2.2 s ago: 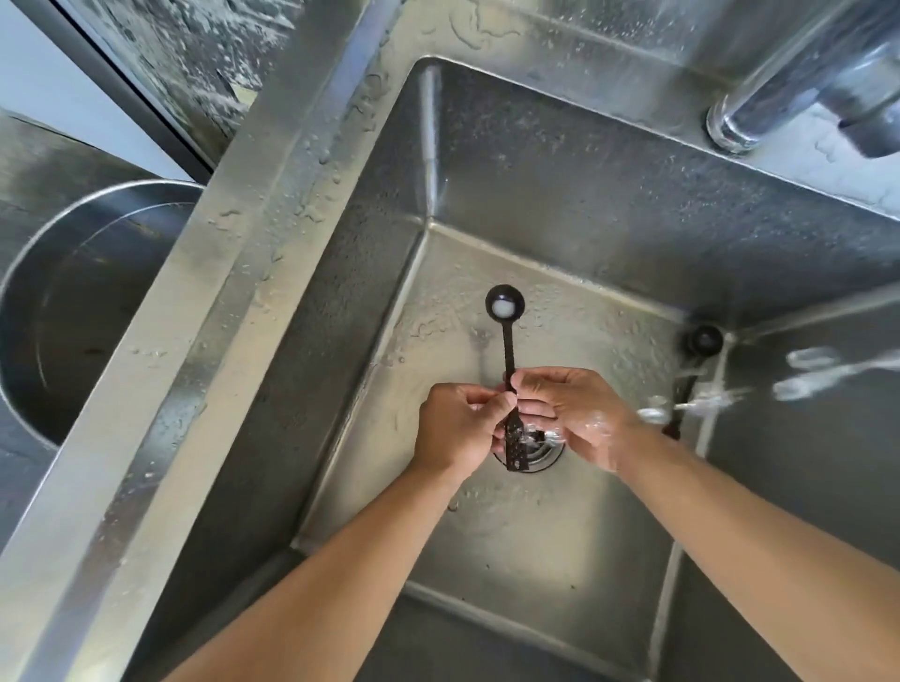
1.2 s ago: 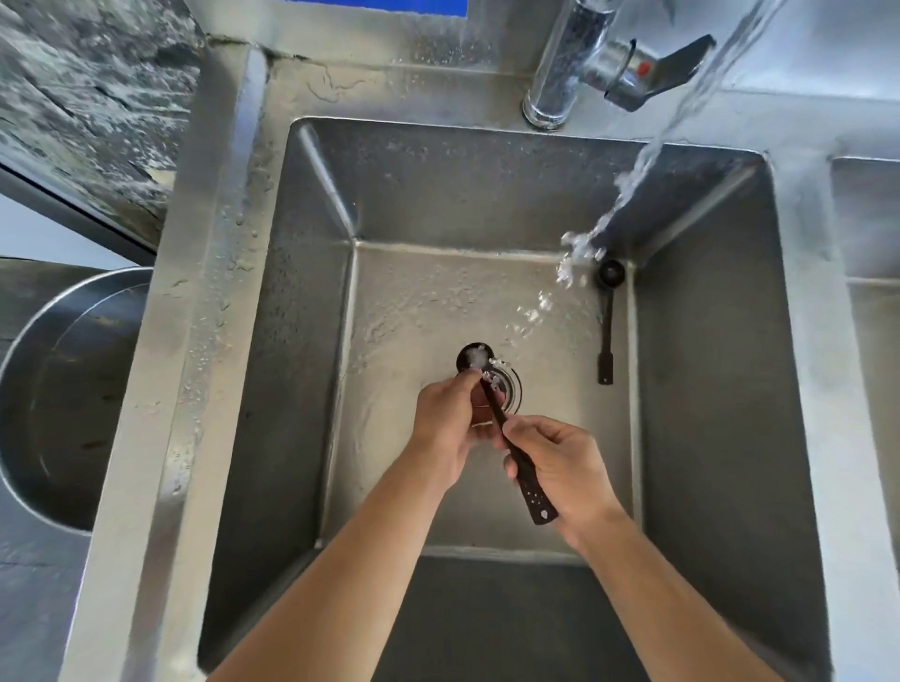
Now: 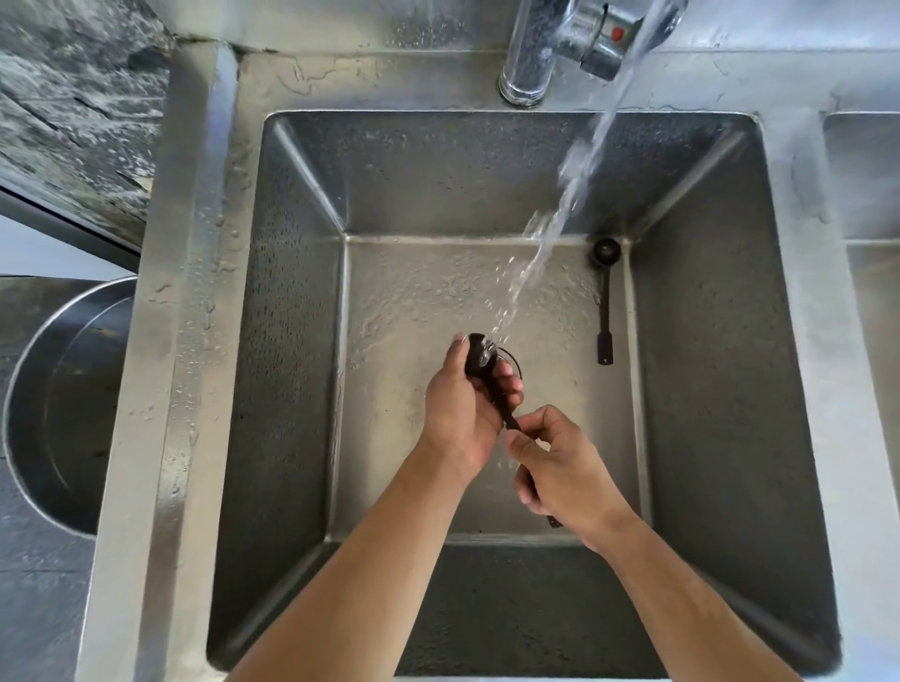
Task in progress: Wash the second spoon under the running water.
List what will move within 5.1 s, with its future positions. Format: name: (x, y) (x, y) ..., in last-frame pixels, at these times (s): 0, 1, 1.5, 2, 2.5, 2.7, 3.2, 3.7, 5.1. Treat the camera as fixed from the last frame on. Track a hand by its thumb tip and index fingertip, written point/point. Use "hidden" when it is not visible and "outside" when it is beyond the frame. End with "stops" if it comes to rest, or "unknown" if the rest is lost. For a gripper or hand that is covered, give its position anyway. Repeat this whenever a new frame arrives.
dark measuring spoon: (510, 423) (505, 415) (499, 370) (455, 327) (449, 320) (445, 339) (489, 366) (460, 341) (558, 407)
left hand: (460, 336)/(499, 355) (484, 357)/(494, 338) (498, 326)/(510, 327) (450, 302)/(477, 316) (454, 322)/(473, 330) (419, 294)/(440, 301) (477, 350)/(486, 342) (454, 319)/(471, 328) (533, 370)/(554, 377)
right hand: (510, 434)/(515, 440) (505, 426)/(513, 448) (508, 406)/(498, 407) (501, 401)/(479, 378) (472, 358)/(461, 373) (485, 398)/(471, 391) (505, 380)/(504, 417) (467, 372)/(456, 378) (577, 430)/(573, 425)

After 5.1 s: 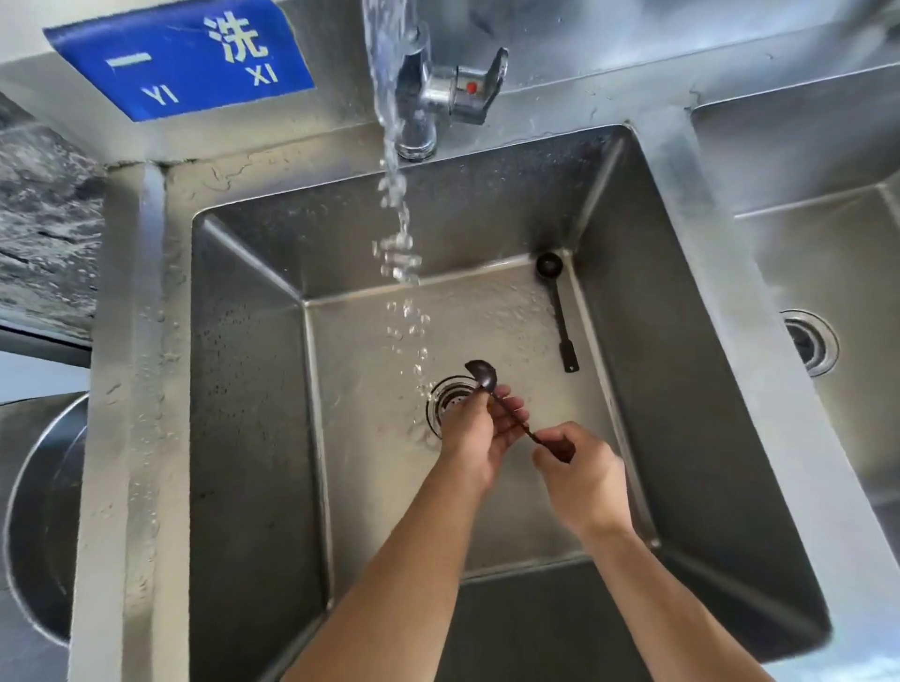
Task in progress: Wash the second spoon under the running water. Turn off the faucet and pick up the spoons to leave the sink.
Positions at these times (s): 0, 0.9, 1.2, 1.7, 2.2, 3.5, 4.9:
dark measuring spoon: (522, 425) (534, 341) (526, 324) (528, 314) stops
left hand: (491, 393)/(510, 396) (529, 330)/(534, 321) (516, 314)/(519, 306) (520, 303)/(521, 296) (510, 320)/(497, 310) (392, 274)/(379, 246) (387, 231)/(359, 134)
right hand: (540, 444)/(533, 440) (545, 352)/(539, 361) (539, 332)/(533, 341) (544, 320)/(535, 330) (538, 317)/(545, 312) (509, 193)/(542, 175) (471, 72)/(481, 100)

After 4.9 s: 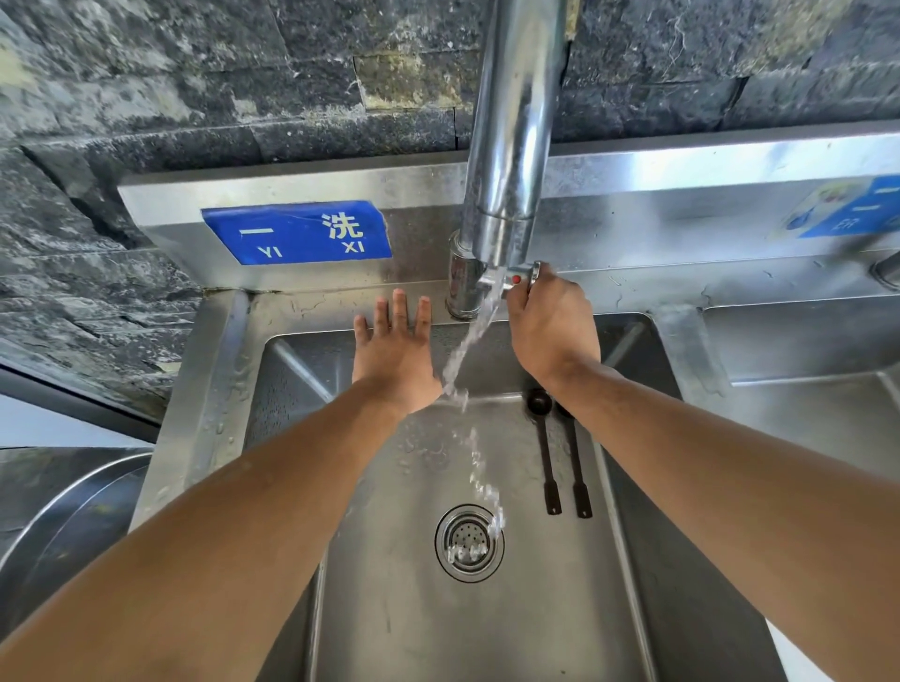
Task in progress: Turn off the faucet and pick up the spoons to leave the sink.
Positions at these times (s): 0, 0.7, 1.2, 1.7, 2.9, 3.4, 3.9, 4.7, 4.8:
dark measuring spoon: (546, 451) (546, 451) (546, 451) (546, 451) (543, 460) (528, 468) (583, 512) hidden hidden
dark measuring spoon: (575, 453) (575, 453) (575, 453) (575, 453) (574, 454) (593, 463) (713, 543) hidden hidden
left hand: (430, 372)/(420, 292) (425, 376)/(420, 293) (472, 438)/(457, 414) (531, 471)/(519, 479) (546, 464)/(542, 473) (522, 476)/(527, 485) (584, 543)/(583, 524) unknown
right hand: (524, 276)/(529, 292) (520, 296)/(535, 295) (585, 413)/(586, 422) (587, 469)/(587, 465) (582, 468)/(582, 469) (602, 485)/(601, 481) (752, 603)/(744, 579) unknown

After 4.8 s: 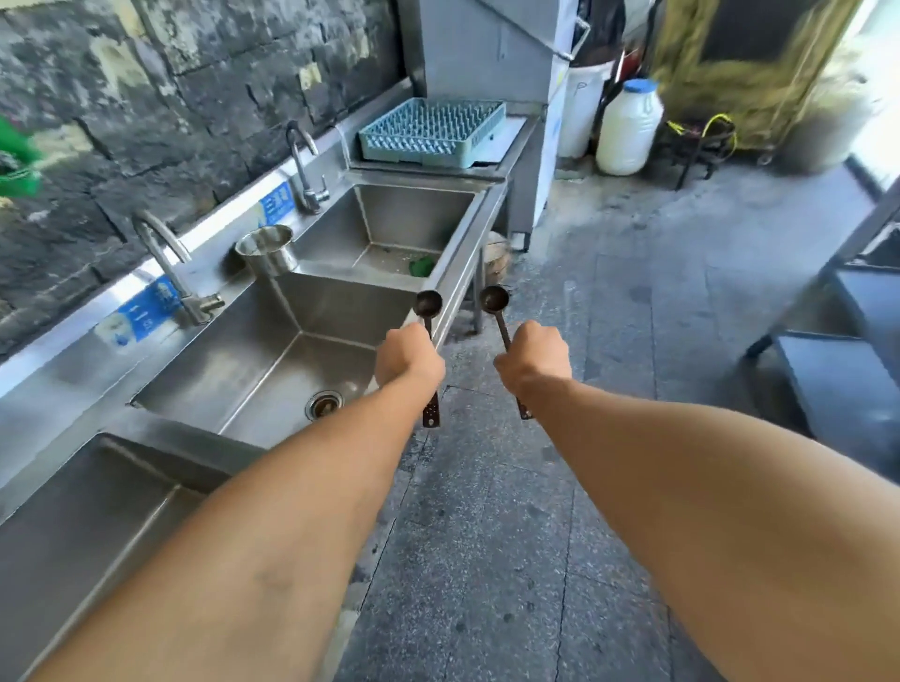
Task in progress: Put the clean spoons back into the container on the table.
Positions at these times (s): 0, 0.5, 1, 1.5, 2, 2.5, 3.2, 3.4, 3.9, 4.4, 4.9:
dark measuring spoon: (429, 359) (728, 365) outside outside hidden hidden hidden hidden hidden hidden hidden
dark measuring spoon: (509, 350) (879, 404) outside outside hidden hidden hidden hidden hidden hidden hidden
left hand: (421, 356)/(416, 353) (719, 367)/(719, 355) outside outside unknown
right hand: (513, 359)/(518, 358) (865, 413)/(882, 417) outside outside unknown

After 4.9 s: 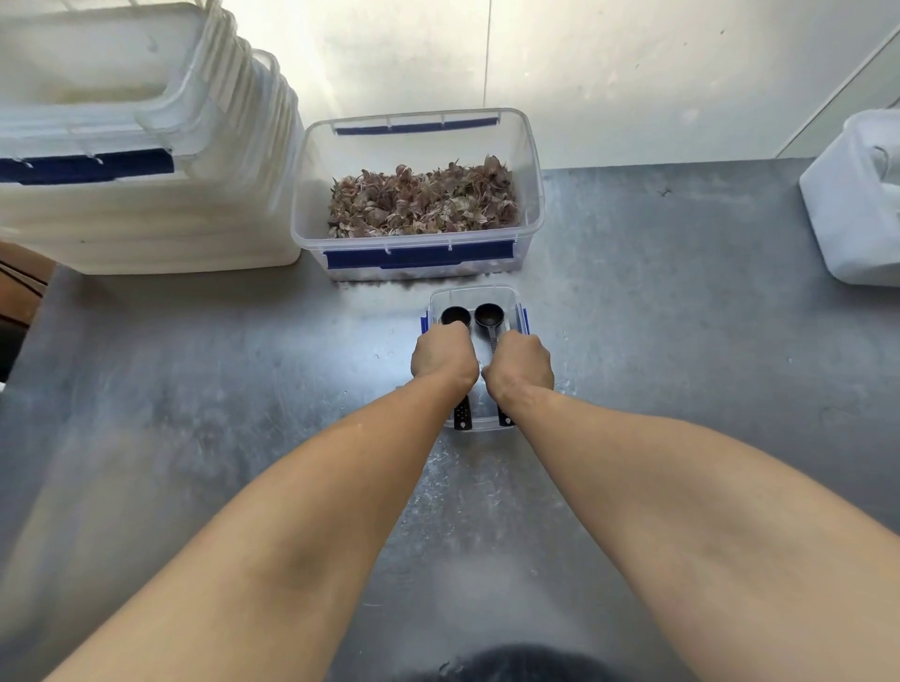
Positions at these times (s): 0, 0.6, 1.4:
dark measuring spoon: (460, 367) (463, 369) (465, 405)
dark measuring spoon: (496, 363) (500, 366) (505, 402)
left hand: (445, 359)/(457, 353) (455, 352)/(461, 348) (458, 446)/(417, 402)
right hand: (507, 368)/(504, 360) (504, 354)/(509, 360) (483, 452)/(518, 402)

